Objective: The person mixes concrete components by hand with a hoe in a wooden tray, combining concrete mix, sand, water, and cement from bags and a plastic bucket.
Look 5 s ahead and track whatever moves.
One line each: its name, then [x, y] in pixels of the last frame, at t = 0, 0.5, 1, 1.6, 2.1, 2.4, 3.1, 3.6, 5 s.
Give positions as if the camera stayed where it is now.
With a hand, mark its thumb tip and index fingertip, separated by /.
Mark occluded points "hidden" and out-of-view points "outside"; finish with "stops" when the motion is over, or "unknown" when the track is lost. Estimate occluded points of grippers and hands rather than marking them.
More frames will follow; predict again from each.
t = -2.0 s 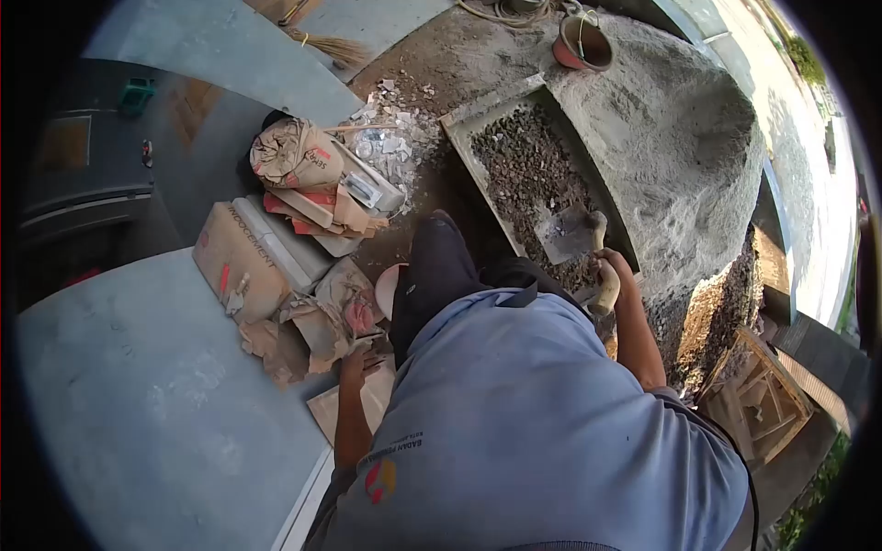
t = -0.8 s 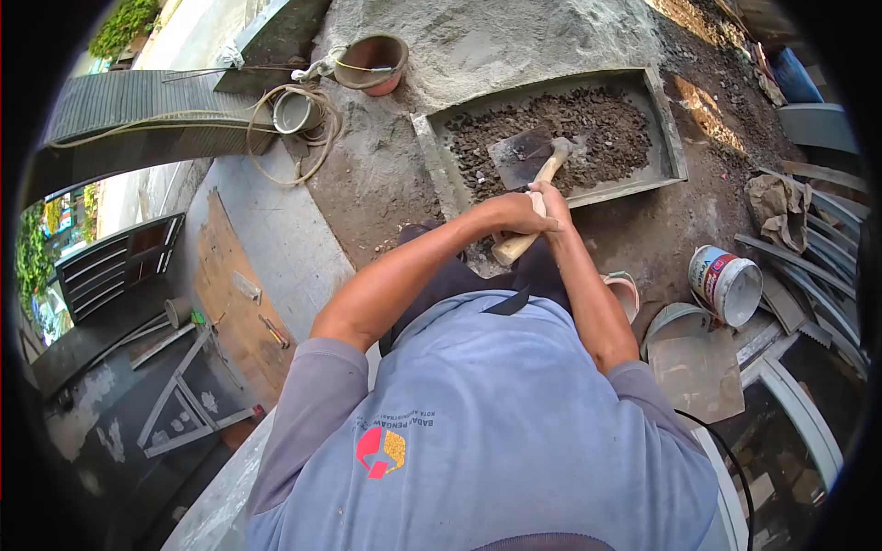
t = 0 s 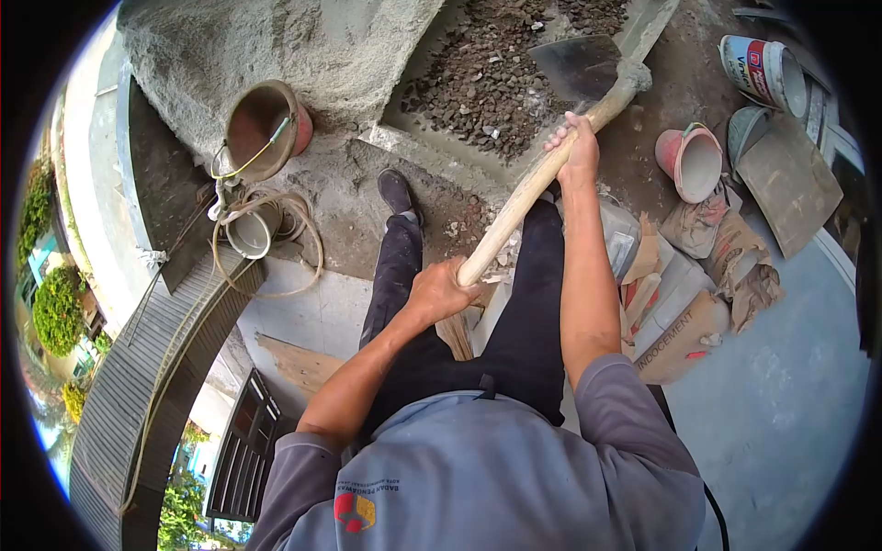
wooden-handled hoe: [576, 135] [568, 143] [518, 169] [484, 171] [447, 140] [442, 145] [476, 175] [573, 104] [589, 117]
left hand: [475, 293]/[466, 278] [467, 293]/[460, 282] [443, 310]/[438, 301] [442, 311]/[436, 310] [395, 287]/[391, 280] [409, 311]/[402, 306] [436, 303]/[432, 300] [519, 268]/[513, 262] [524, 268]/[516, 258]
right hand: [570, 113]/[570, 124] [554, 132]/[552, 140] [506, 162]/[503, 169] [473, 161]/[475, 168] [440, 129]/[443, 135] [428, 140]/[428, 147] [470, 163]/[471, 169] [563, 90]/[564, 97] [577, 105]/[575, 112]

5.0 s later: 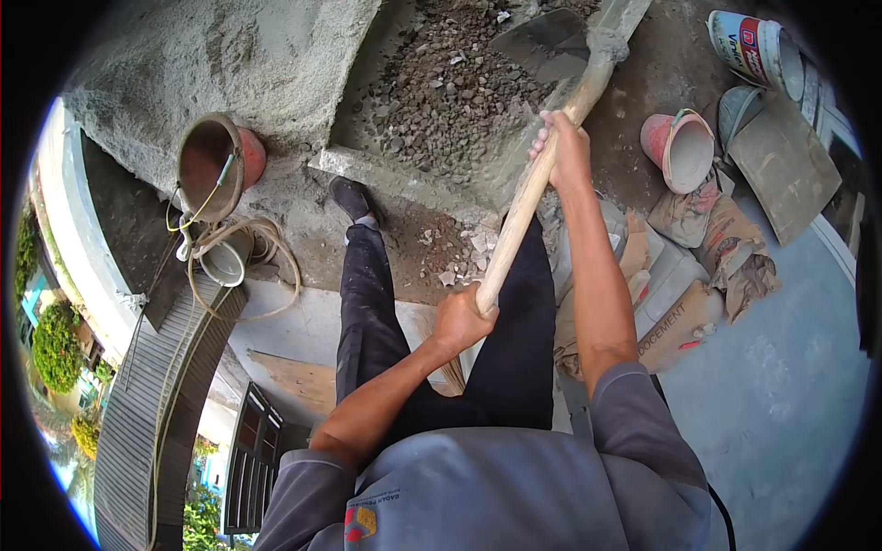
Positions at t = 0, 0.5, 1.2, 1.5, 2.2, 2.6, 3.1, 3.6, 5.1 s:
wooden-handled hoe: [562, 127] [498, 165] [511, 152] [549, 127] [478, 196] [491, 168] [431, 130] [466, 108] [533, 55]
left hand: [493, 306]/[485, 293] [474, 315]/[463, 307] [480, 301]/[467, 294] [489, 312]/[480, 302] [376, 374]/[373, 365] [430, 328]/[421, 319] [339, 291]/[330, 281] [350, 290]/[340, 279] [445, 254]/[432, 240]
right hand: [547, 112]/[545, 120] [487, 151]/[486, 158] [503, 130]/[499, 138] [534, 111]/[533, 120] [461, 186]/[462, 192] [477, 157]/[476, 163] [424, 115]/[425, 123] [455, 90]/[456, 100] [520, 34]/[519, 44]

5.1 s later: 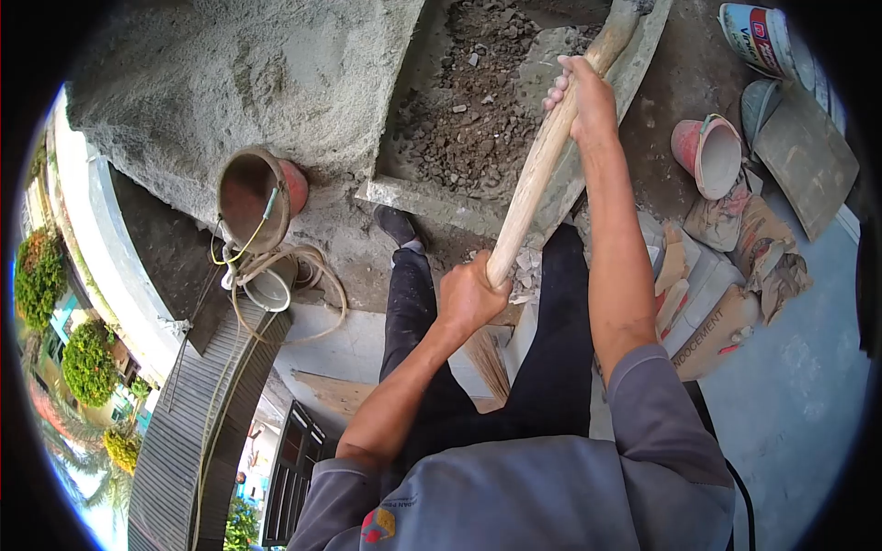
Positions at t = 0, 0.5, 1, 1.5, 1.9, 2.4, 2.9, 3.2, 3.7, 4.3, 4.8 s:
wooden-handled hoe: [576, 88] [555, 136] [551, 159] [606, 51] [486, 123] [498, 74] [615, 32] [523, 80] [659, 36] [644, 90] [584, 149]
left hand: [503, 286]/[490, 273] [505, 320]/[497, 309] [523, 305]/[513, 295] [507, 224]/[495, 212] [452, 302]/[440, 293] [450, 232]/[436, 225] [520, 202]/[506, 191] [488, 242]/[474, 234] [594, 199]/[583, 189] [588, 280]/[575, 270] [638, 290]/[625, 287]
right hand: [561, 66]/[560, 76] [539, 126]/[534, 133] [537, 141]/[534, 148] [596, 23]/[595, 32] [470, 119]/[470, 127] [485, 58]/[486, 66] [606, 2]/[605, 13] [506, 70]/[506, 78] [641, 8]/[644, 21] [626, 78]/[625, 87] [557, 138]/[561, 145]

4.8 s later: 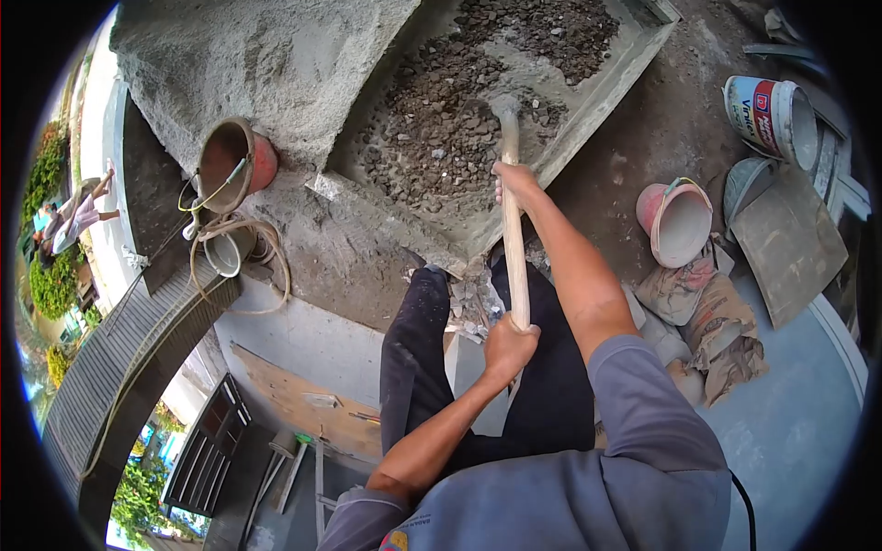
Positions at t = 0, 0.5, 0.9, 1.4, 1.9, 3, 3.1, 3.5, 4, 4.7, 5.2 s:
wooden-handled hoe: [510, 179] [573, 84] [525, 172] [563, 55] [534, 161] [571, 85] [537, 73] [487, 148] [517, 54] [619, 46] [581, 109]
left hand: [534, 329]/[523, 324] [549, 311]/[528, 297] [586, 315]/[567, 311] [563, 257]/[540, 246] [577, 346]/[555, 336] [521, 273]/[503, 256] [489, 244]/[472, 232] [490, 327]/[471, 323] [477, 199]/[463, 190] [565, 200]/[555, 186] [521, 294]/[511, 284]
right hand: [493, 167]/[495, 175] [558, 58]/[564, 71] [504, 163]/[508, 169] [545, 34]/[551, 43] [517, 157]/[518, 165] [562, 60]/[569, 72] [532, 49]/[540, 60] [471, 142]/[474, 151] [508, 41]/[511, 49] [608, 33]/[609, 43] [562, 100]/[561, 109]

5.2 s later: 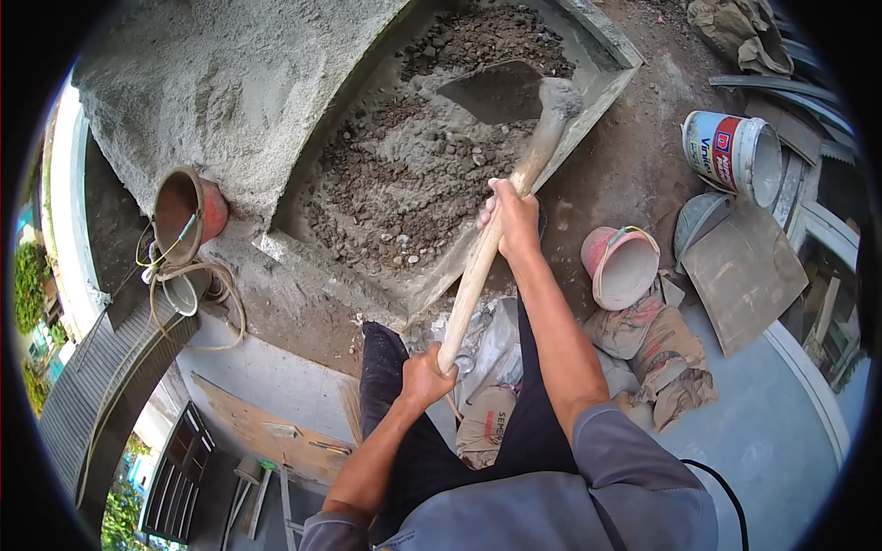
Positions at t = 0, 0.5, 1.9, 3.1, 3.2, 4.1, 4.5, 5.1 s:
wooden-handled hoe: [515, 186] [520, 165] [532, 87] [453, 210] [485, 190] [475, 200] [421, 251] [427, 236]
left hand: [451, 365]/[442, 355] [461, 319]/[454, 304] [425, 237]/[417, 226] [431, 398]/[422, 383] [442, 388]/[433, 376] [433, 403]/[422, 390] [386, 407]/[376, 400] [362, 409]/[349, 402]
right hand: [494, 181]/[493, 189] [510, 150]/[510, 159] [536, 57]/[536, 69] [431, 209]/[433, 217] [461, 183]/[463, 192] [457, 179]/[462, 193] [407, 241]/[406, 250] [423, 216]/[423, 224]

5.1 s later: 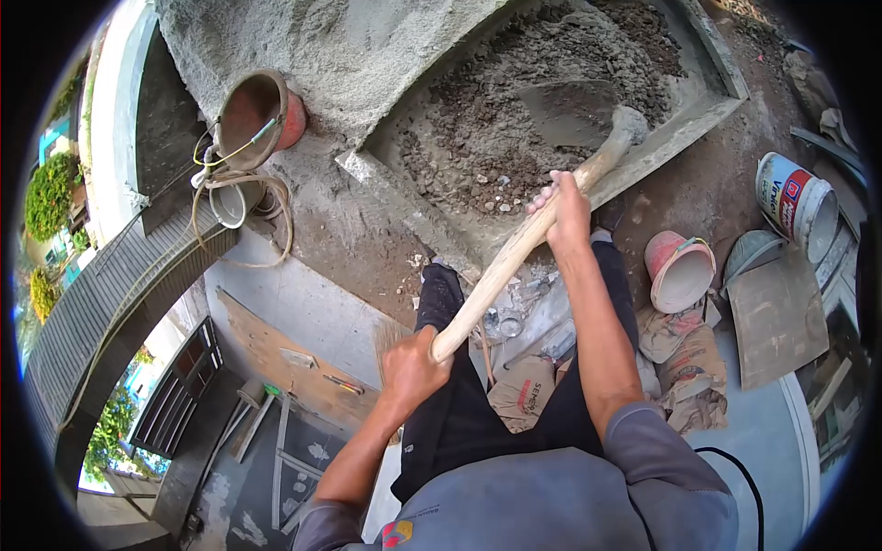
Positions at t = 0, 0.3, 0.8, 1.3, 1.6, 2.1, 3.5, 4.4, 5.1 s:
wooden-handled hoe: [562, 193] [465, 203] [598, 182] [542, 215] [621, 160] [476, 186] [559, 214] [555, 225] [486, 216]
left hand: [446, 352]/[434, 343] [383, 357]/[373, 354] [481, 322]/[470, 317] [469, 362]/[457, 357] [533, 298]/[520, 290] [429, 343]/[416, 337] [483, 401]/[467, 391] [508, 415]/[487, 402] [500, 388]/[481, 380]
right hand: [556, 173]/[553, 180] [449, 191]/[450, 201] [593, 157]/[590, 164] [532, 200]/[528, 209] [623, 124]/[620, 130] [468, 165]/[466, 171] [548, 187]/[547, 196] [545, 197]/[540, 204] [472, 198]/[473, 205]

